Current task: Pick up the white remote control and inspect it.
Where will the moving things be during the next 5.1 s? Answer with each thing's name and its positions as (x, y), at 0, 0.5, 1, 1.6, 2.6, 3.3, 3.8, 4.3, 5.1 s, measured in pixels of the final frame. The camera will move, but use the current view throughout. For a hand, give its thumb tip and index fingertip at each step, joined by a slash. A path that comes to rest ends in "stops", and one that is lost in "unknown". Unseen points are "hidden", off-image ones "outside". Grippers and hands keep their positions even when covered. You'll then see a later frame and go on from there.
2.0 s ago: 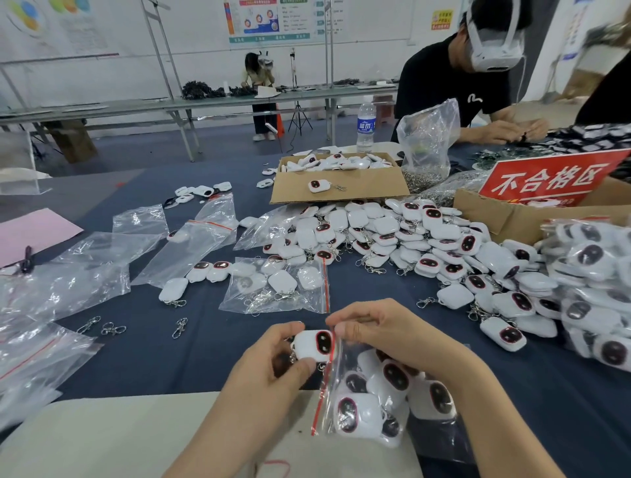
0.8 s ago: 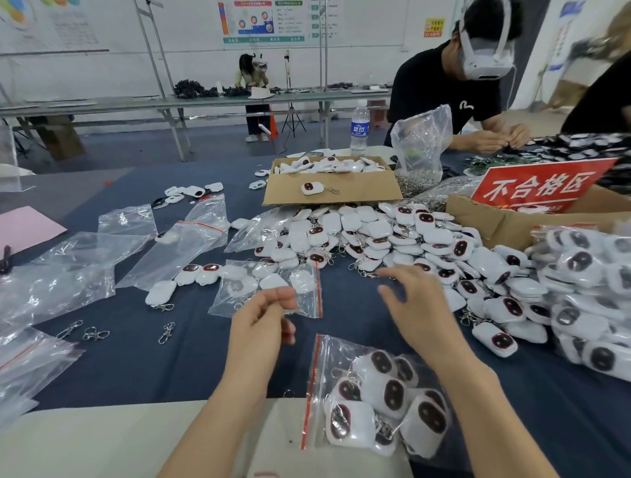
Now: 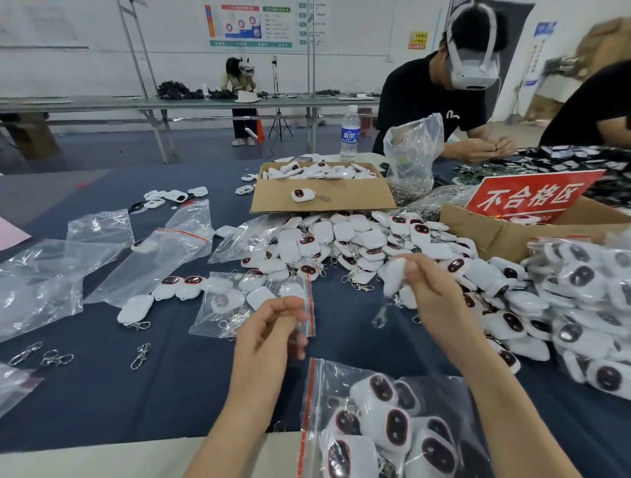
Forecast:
white keychain remote: (393, 276) (302, 302) (307, 306) (311, 305) (291, 319) (285, 319) (288, 292) (298, 410) (350, 398)
left hand: (291, 318)/(307, 308) (303, 299)/(315, 295) (301, 305)/(312, 320) (315, 309)/(325, 302) (299, 319)/(303, 306) (301, 327)/(291, 279) (291, 304)/(300, 291) (283, 399)/(290, 398) (253, 341)/(288, 303)
right hand: (405, 263)/(388, 267) (320, 288)/(304, 285) (311, 298)/(309, 294) (314, 297)/(311, 295) (303, 322)/(300, 305) (302, 319)/(301, 316) (300, 314)/(298, 312) (316, 353)/(328, 373) (365, 290)/(356, 285)

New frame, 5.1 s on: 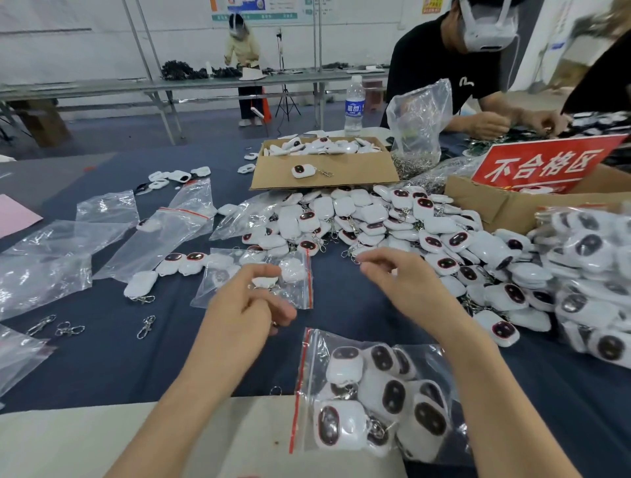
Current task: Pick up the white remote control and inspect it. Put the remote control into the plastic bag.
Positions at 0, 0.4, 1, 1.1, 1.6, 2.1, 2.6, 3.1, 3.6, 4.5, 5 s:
white keychain remote: (398, 281) (396, 285) (309, 279) (301, 280) (304, 285) (311, 286) (311, 283) (313, 286) (312, 290) (299, 276) (280, 341)
left hand: (249, 312)/(282, 275) (260, 313)/(277, 276) (297, 275)/(300, 263) (288, 272)/(296, 260) (300, 279)/(313, 273) (307, 279)/(319, 272) (316, 290)/(320, 271) (316, 293)/(317, 276) (308, 300)/(312, 288) (318, 284)/(320, 275) (269, 330)/(287, 324)
right hand: (362, 263)/(353, 258) (380, 287)/(390, 269) (317, 280)/(321, 285) (315, 283)/(321, 270) (312, 285)/(310, 281) (317, 278)/(315, 280) (320, 279)/(314, 281) (323, 284)/(315, 283) (316, 300)/(314, 281) (321, 284)/(318, 279) (313, 314)/(334, 343)

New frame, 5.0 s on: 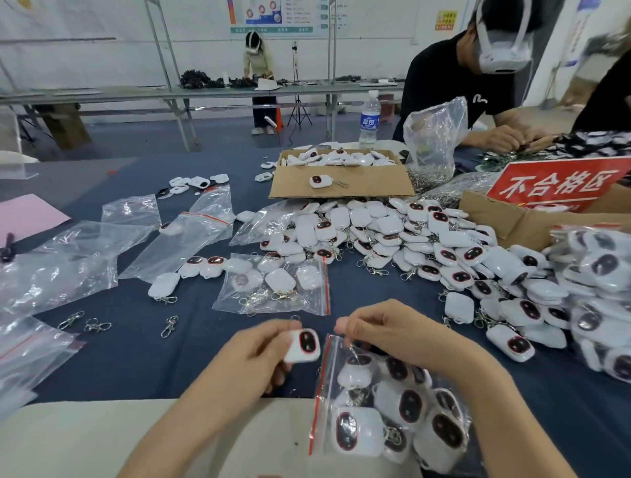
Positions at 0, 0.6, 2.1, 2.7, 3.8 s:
clear zip bag of white remotes: (392, 404) (399, 358) (349, 475) (356, 474) (367, 450)
left hand: (290, 334)/(307, 329) (334, 322)/(360, 277) (297, 375)/(298, 338) (389, 375)/(371, 369) (309, 402)/(259, 396)
right hand: (334, 320)/(352, 350) (392, 275)/(379, 291) (397, 369)/(384, 382) (393, 357)/(382, 385) (433, 318)/(423, 355)

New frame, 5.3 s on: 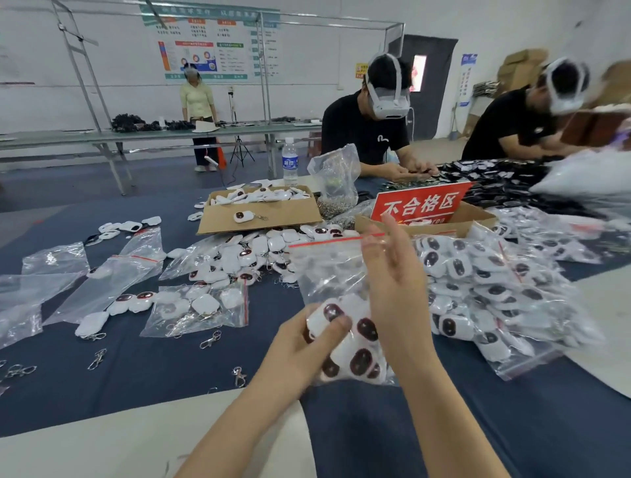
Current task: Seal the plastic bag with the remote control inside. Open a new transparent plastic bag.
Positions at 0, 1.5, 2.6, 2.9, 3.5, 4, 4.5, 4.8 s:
clear zip bag with red strip: (104, 288) (104, 288) (267, 324) (287, 325) (315, 389) (310, 394) stops
white keychain remote: hidden hidden hidden hidden hidden (244, 255) (253, 251) (242, 297)
left hand: (349, 319)/(348, 327) (124, 299)/(122, 288) (188, 288)/(211, 292) (243, 337)/(252, 335) (260, 365)/(252, 376) (240, 265)/(235, 266) (255, 256)/(249, 244) (245, 298)/(244, 281)
right hand: (368, 235)/(376, 208) (256, 303)/(253, 291) (289, 289)/(281, 292) (321, 296)/(323, 292) (271, 325)/(263, 324) (276, 286)/(266, 287) (284, 289)/(274, 287) (258, 283)/(246, 285)

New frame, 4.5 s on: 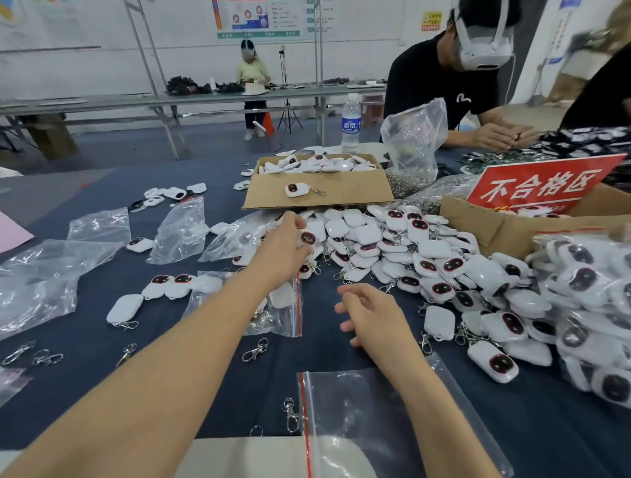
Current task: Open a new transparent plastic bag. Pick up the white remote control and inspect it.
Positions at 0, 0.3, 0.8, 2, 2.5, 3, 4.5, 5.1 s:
white keychain remote: (308, 238) (295, 306) (287, 322) (287, 322) (289, 323) (289, 321) (283, 317) (275, 316)
left hand: (310, 243)/(303, 227) (299, 306)/(299, 282) (281, 311)/(291, 305) (296, 323)/(295, 304) (297, 324)/(295, 305) (300, 323)/(301, 307) (283, 319)/(291, 294) (270, 307)/(281, 296)
right hand: (349, 293)/(335, 290) (316, 286)/(300, 287) (296, 315)/(288, 299) (298, 317)/(290, 303) (299, 319)/(289, 302) (301, 318)/(297, 307) (308, 315)/(295, 301) (297, 323)/(290, 301)

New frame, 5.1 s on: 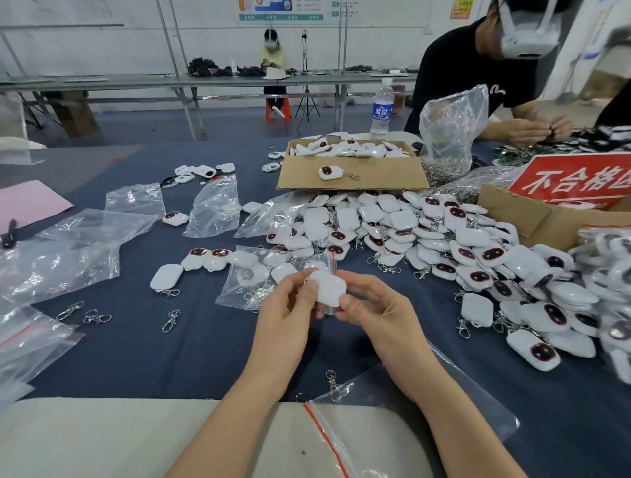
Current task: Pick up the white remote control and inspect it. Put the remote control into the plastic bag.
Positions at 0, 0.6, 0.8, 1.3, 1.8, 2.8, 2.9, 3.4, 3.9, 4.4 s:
clear zip bag with red strip: (403, 415) (403, 415) (403, 415) (454, 392) (458, 397) (465, 400) (465, 400) (450, 394) stops
white keychain remote: (326, 288) (325, 289) (318, 282) (331, 283) (381, 329) (427, 391) stops
white keychain remote: hidden hidden hidden hidden hidden hidden hidden (382, 255) (398, 245) (361, 290)
left hand: (313, 282)/(324, 272) (309, 279)/(318, 264) (310, 275)/(322, 269) (318, 273)/(333, 307) (381, 311)/(389, 324) (384, 335)/(404, 329) (380, 334)/(403, 323) (386, 251)/(377, 258) (386, 237)/(380, 272) (356, 286)/(367, 286)
right hand: (340, 299)/(334, 277) (341, 292)/(338, 275) (366, 284)/(358, 277) (324, 314)/(344, 347) (399, 258)/(381, 311) (405, 248)/(376, 297) (396, 252)/(378, 309) (396, 266)/(384, 278) (406, 258)/(400, 255) (359, 286)/(360, 260)

